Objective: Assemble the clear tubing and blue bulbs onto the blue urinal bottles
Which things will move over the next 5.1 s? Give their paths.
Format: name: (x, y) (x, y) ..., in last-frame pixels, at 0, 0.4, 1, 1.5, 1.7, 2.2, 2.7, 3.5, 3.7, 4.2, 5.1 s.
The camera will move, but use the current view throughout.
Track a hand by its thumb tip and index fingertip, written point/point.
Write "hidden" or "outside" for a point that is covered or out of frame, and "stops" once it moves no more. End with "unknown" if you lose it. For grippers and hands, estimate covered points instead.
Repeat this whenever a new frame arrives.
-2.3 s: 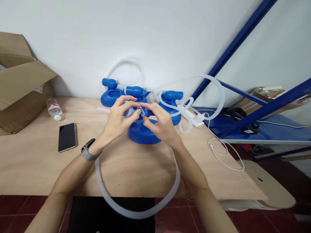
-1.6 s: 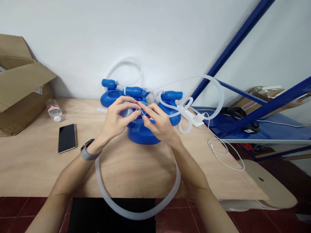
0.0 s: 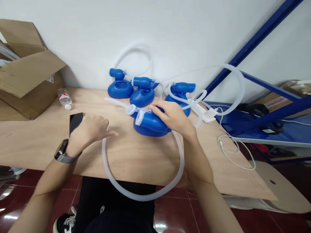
blue bulb: (152, 120) (147, 113) (199, 79) (193, 81) (187, 81) (182, 100) (188, 108) (196, 90) (199, 87) (193, 91) (189, 92)
clear corrugated tube: (143, 197) (131, 185) (144, 170) (140, 166) (139, 166) (139, 162) (143, 165) (145, 174) (143, 175) (136, 183) (133, 180)
left hand: (117, 133)/(101, 131) (112, 127)/(115, 124) (153, 104)/(149, 105) (146, 97)/(143, 101) (144, 95)/(140, 99) (145, 106)/(144, 105) (153, 111)/(144, 116) (145, 96)/(146, 87) (151, 101)/(152, 99) (147, 87)/(151, 98) (147, 91)/(145, 103)
right hand: (149, 107)/(147, 111) (148, 101)/(145, 101) (227, 79)/(205, 75) (207, 88)/(214, 69) (199, 90)/(203, 72) (195, 96)/(192, 87) (195, 115)/(200, 104) (208, 94)/(217, 83) (212, 92)/(221, 83) (207, 96)/(213, 85) (200, 97)/(211, 88)

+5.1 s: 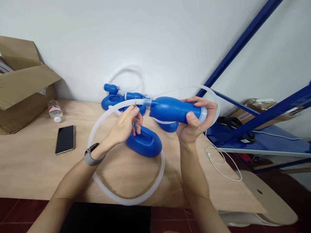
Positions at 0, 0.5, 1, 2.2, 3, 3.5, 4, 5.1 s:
blue urinal bottle: (145, 142) (145, 142) (145, 142) (145, 142) (137, 142) (136, 135) (135, 135) (89, 112)
blue bulb: (175, 110) (171, 113) (170, 114) (146, 108) (142, 121) (142, 116) (87, 95) (87, 95)
clear corrugated tube: (126, 202) (126, 201) (126, 187) (122, 211) (127, 221) (124, 230) (124, 230) (93, 162)
blue urinal bottle: (169, 126) (169, 126) (169, 126) (169, 126) (169, 126) (169, 126) (169, 126) (166, 120)
left hand: (139, 107)/(138, 118) (140, 110)/(133, 121) (139, 112)/(130, 120) (138, 115)/(132, 113) (138, 125)/(129, 128) (126, 120)/(127, 121) (129, 123)/(128, 123) (55, 90)/(52, 88)
right hand: (185, 115)/(192, 108) (177, 123)/(190, 114) (170, 127)/(185, 120) (153, 126)/(160, 100) (142, 136)/(150, 136) (142, 128)/(145, 131) (143, 129)/(139, 124) (168, 116)/(175, 112)

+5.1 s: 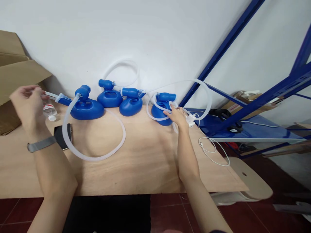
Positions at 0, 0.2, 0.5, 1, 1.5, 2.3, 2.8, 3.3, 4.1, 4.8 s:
clear corrugated tube: (93, 159) (50, 155) stops
blue urinal bottle: (162, 114) (162, 118) (161, 117) (157, 131) (146, 132) (143, 142) stops
blue bulb: (166, 97) (169, 101) (167, 100) (159, 110) (137, 109) (144, 118) (144, 118) (141, 118) (146, 116) (149, 115)
clear corrugated tube: (158, 118) (160, 117) (157, 119) (155, 134) (146, 139) (151, 143) (151, 141) (149, 142) (145, 156) (157, 171)
clear plastic spout cap: hidden hidden hidden hidden (137, 101) (136, 108) stops
right hand: (164, 111)/(170, 106) (164, 108)/(169, 108) (162, 113)/(166, 106) (159, 130)/(154, 116) (150, 139)/(140, 127) (140, 124)/(139, 110) (141, 126)/(137, 110) (140, 126)/(137, 111) (143, 124)/(142, 107) (154, 118)/(153, 110)

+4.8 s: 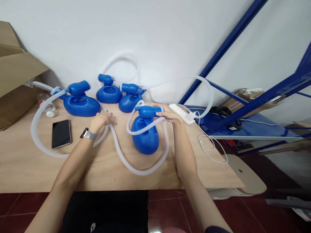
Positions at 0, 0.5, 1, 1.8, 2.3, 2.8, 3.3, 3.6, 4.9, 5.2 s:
blue urinal bottle: (145, 136) (145, 136) (137, 138) (132, 139) (132, 139) (132, 139) (134, 136) (133, 136) (132, 130) (132, 130)
blue bulb: (149, 112) (142, 114) (169, 100) (142, 110) (99, 113) (109, 112) (112, 113) (120, 113) (133, 107) (133, 107)
clear corrugated tube: (155, 167) (153, 169) (153, 169) (153, 169) (153, 169) (153, 184) (153, 200) stops
clear plastic spout cap: (140, 104) (140, 104) (140, 104) (140, 104) (140, 104) (140, 104) (137, 106) (141, 105) (155, 112) (158, 131)
white plastic ring: hidden hidden hidden hidden hidden (120, 112) (121, 112) (129, 110) (136, 104) (137, 104)
left hand: (119, 123)/(114, 118) (143, 124)/(136, 103) (143, 118)/(134, 92) (143, 119)/(140, 98) (106, 120)/(100, 112) (112, 119)/(111, 108) (114, 120)/(113, 109) (123, 122)/(123, 112) (133, 114)/(131, 100) (133, 114)/(132, 100)
right hand: (154, 115)/(152, 107) (146, 121)/(144, 109) (169, 109)/(174, 95) (174, 92)/(165, 100) (163, 104)/(164, 105) unknown

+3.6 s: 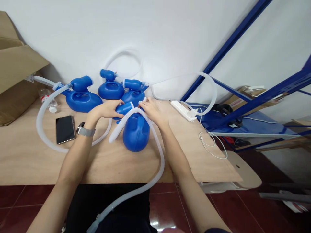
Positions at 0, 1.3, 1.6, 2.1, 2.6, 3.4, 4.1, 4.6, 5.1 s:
blue urinal bottle: (136, 133) (135, 127) (135, 127) (135, 127) (135, 126) (134, 125) (132, 125) stops
blue bulb: (124, 109) (136, 103) (136, 103) (136, 103) (136, 103) (137, 104) (140, 104) (138, 107) (132, 100)
clear plastic spout cap: (144, 102) (159, 108) (161, 128) stops
white plastic ring: (132, 106) (141, 101) (141, 101) (141, 100) (142, 100) (141, 101) (153, 104) (170, 101) (156, 112)
left hand: (127, 118)/(126, 108) (136, 110)/(134, 97) (136, 110)/(135, 97) (136, 110)/(136, 96) (136, 110)/(135, 96) (136, 110)/(136, 96) (141, 112)/(149, 97) (139, 117)/(148, 104) (131, 106)/(129, 92)
right hand: (139, 110)/(138, 110) (157, 93)/(160, 94) (176, 93)/(178, 96) (152, 104)/(158, 110) (152, 104)/(157, 112) unknown

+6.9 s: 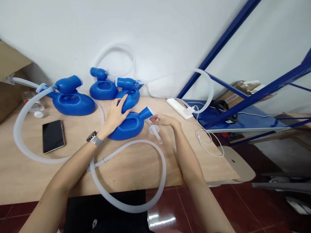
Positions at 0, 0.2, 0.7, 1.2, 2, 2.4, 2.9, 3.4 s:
blue urinal bottle: (127, 126) (124, 132) (124, 132) (124, 132) (125, 128) (125, 126) (118, 125) (117, 125)
blue bulb: (127, 104) (127, 103) (131, 112) (131, 111) (175, 133) (172, 131) stops
white plastic ring: (150, 111) (150, 111) (150, 111) (150, 111) (150, 111) (150, 112) (144, 112) (144, 112)
left hand: (129, 109)/(126, 95) (130, 110)/(129, 95) (134, 122)/(139, 99) (137, 119)/(138, 103) (128, 125)/(129, 107) (128, 120)/(132, 112) (121, 120)/(126, 111) (121, 120)/(125, 111)
right hand: (150, 124)/(150, 121) (156, 114)/(157, 114) (141, 122)/(142, 109) (135, 117)/(132, 97) (171, 122)/(171, 121) (124, 155)/(120, 148) (117, 157)/(111, 151) (136, 133)/(133, 133)

